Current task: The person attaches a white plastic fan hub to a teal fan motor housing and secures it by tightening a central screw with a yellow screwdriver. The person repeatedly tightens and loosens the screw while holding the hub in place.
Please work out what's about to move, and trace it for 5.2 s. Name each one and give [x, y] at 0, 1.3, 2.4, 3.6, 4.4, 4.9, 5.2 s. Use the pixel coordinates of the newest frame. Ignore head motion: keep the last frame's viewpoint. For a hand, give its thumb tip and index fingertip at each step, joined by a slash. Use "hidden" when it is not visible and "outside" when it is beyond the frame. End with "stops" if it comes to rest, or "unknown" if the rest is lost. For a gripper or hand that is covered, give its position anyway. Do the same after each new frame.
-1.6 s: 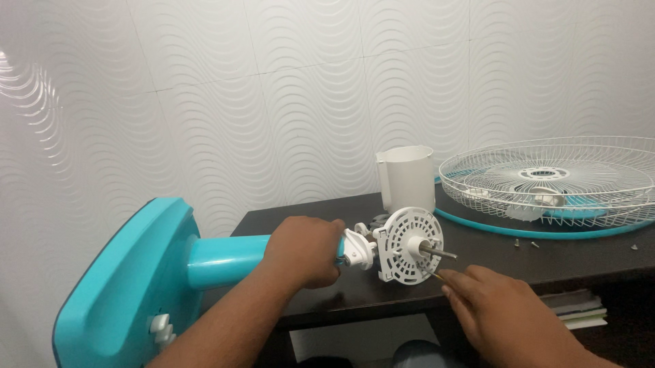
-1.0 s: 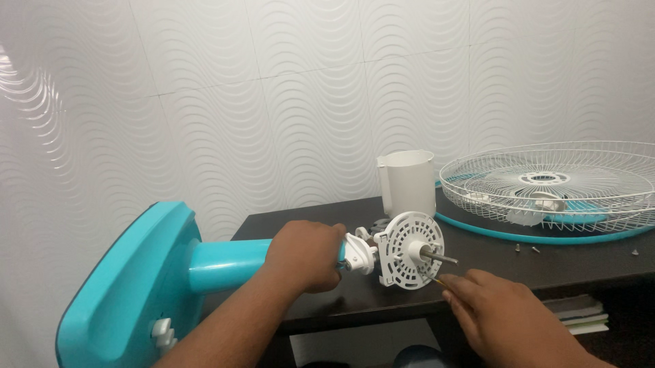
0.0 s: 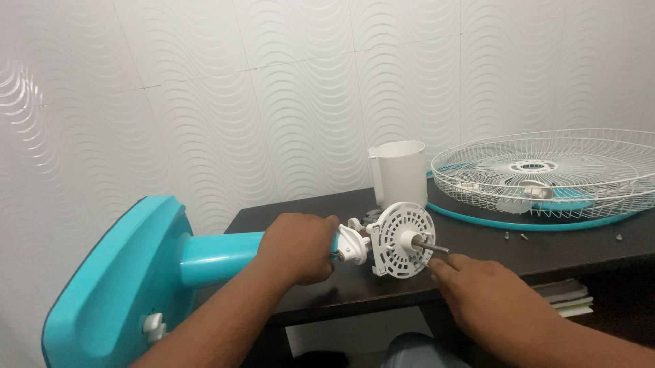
teal fan body with white hub: [212, 259] [213, 258] [213, 244] [212, 242] stops
yellow screwdriver: [432, 266] [426, 268] [485, 244] [474, 269] stops
right hand: [445, 289]/[434, 268] [427, 271]/[440, 289] [488, 244]/[482, 234] [528, 235]/[534, 226] [507, 231]/[518, 235] [509, 226]/[526, 237] [500, 238]/[518, 238]

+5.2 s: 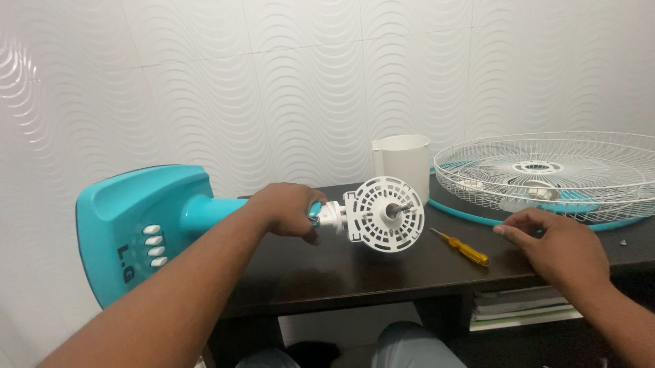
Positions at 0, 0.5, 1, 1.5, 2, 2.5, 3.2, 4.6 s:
small metal screw: hidden hidden hidden hidden [384, 198] [371, 211] stops
right hand: [497, 233]/[516, 236] [509, 236]/[511, 233] [509, 234]/[513, 230] [506, 225]/[515, 219] [386, 209]/[390, 199] [376, 218]/[379, 208] [374, 224]/[380, 218] [375, 220]/[379, 215]

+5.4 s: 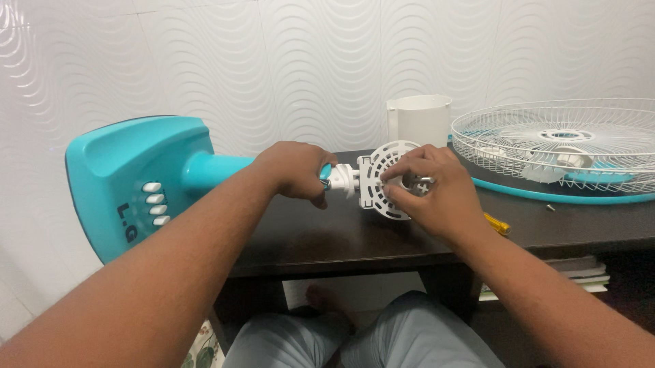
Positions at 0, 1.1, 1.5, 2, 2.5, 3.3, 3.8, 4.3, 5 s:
yellow screwdriver: [491, 221] [464, 208] [504, 158] [440, 184] [428, 183] [412, 180] [414, 180] [419, 183] [415, 195]
right hand: [388, 191]/[389, 180] [472, 207]/[486, 191] [501, 171]/[502, 167] [425, 182]/[434, 176] [411, 187]/[422, 179] [417, 157]/[433, 178] [415, 175]/[443, 183] [412, 195]/[431, 179] [412, 206]/[437, 203]

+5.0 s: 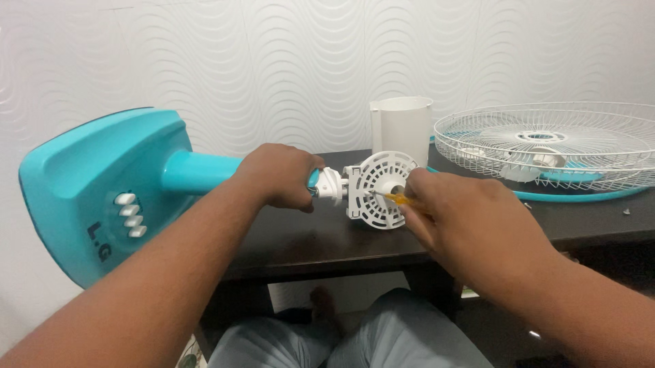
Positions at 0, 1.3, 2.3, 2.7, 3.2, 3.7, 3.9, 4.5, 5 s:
yellow screwdriver: [405, 201] [406, 197] [402, 195] [409, 195] [400, 191] [398, 191] [397, 191] [399, 191] [410, 188]
right hand: [401, 209]/[426, 205] [406, 214]/[420, 197] [404, 208]/[423, 205] [409, 208]/[415, 179] [402, 186]/[423, 191] [400, 204]/[414, 191] [400, 193]/[422, 194] [417, 209]/[412, 194] [405, 195]/[419, 178]

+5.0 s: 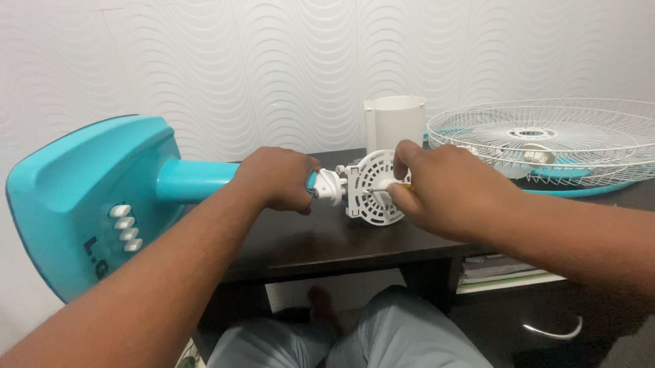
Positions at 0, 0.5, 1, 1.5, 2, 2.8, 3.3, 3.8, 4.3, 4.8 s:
yellow screwdriver: [401, 187] [388, 193] [401, 194] [393, 194] [392, 193] [395, 193] [402, 193] [389, 192] [388, 194] [385, 190]
right hand: [397, 194]/[411, 177] [396, 207]/[407, 198] [416, 205]/[419, 180] [400, 203]/[423, 207] [398, 208]/[404, 188] [407, 213]/[410, 194] [393, 195]/[412, 186] [423, 211]/[396, 183] [392, 193]/[404, 188] [412, 205]/[407, 195]

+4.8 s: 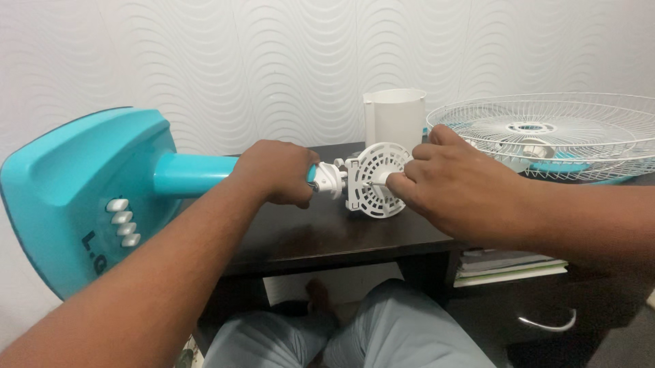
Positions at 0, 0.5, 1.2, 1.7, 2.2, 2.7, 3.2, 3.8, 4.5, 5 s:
yellow screwdriver: [384, 184] [383, 187] [383, 187] [380, 186] [397, 184] [388, 186] [391, 185] [390, 187] [415, 197] [452, 198]
right hand: [412, 200]/[406, 190] [387, 187]/[412, 186] [394, 197]/[402, 191] [385, 185]/[398, 189] [407, 193]/[411, 180] [391, 191]/[421, 197] [394, 186]/[409, 171] [401, 201]/[407, 190] [429, 202]/[431, 197] [447, 204]/[453, 186]

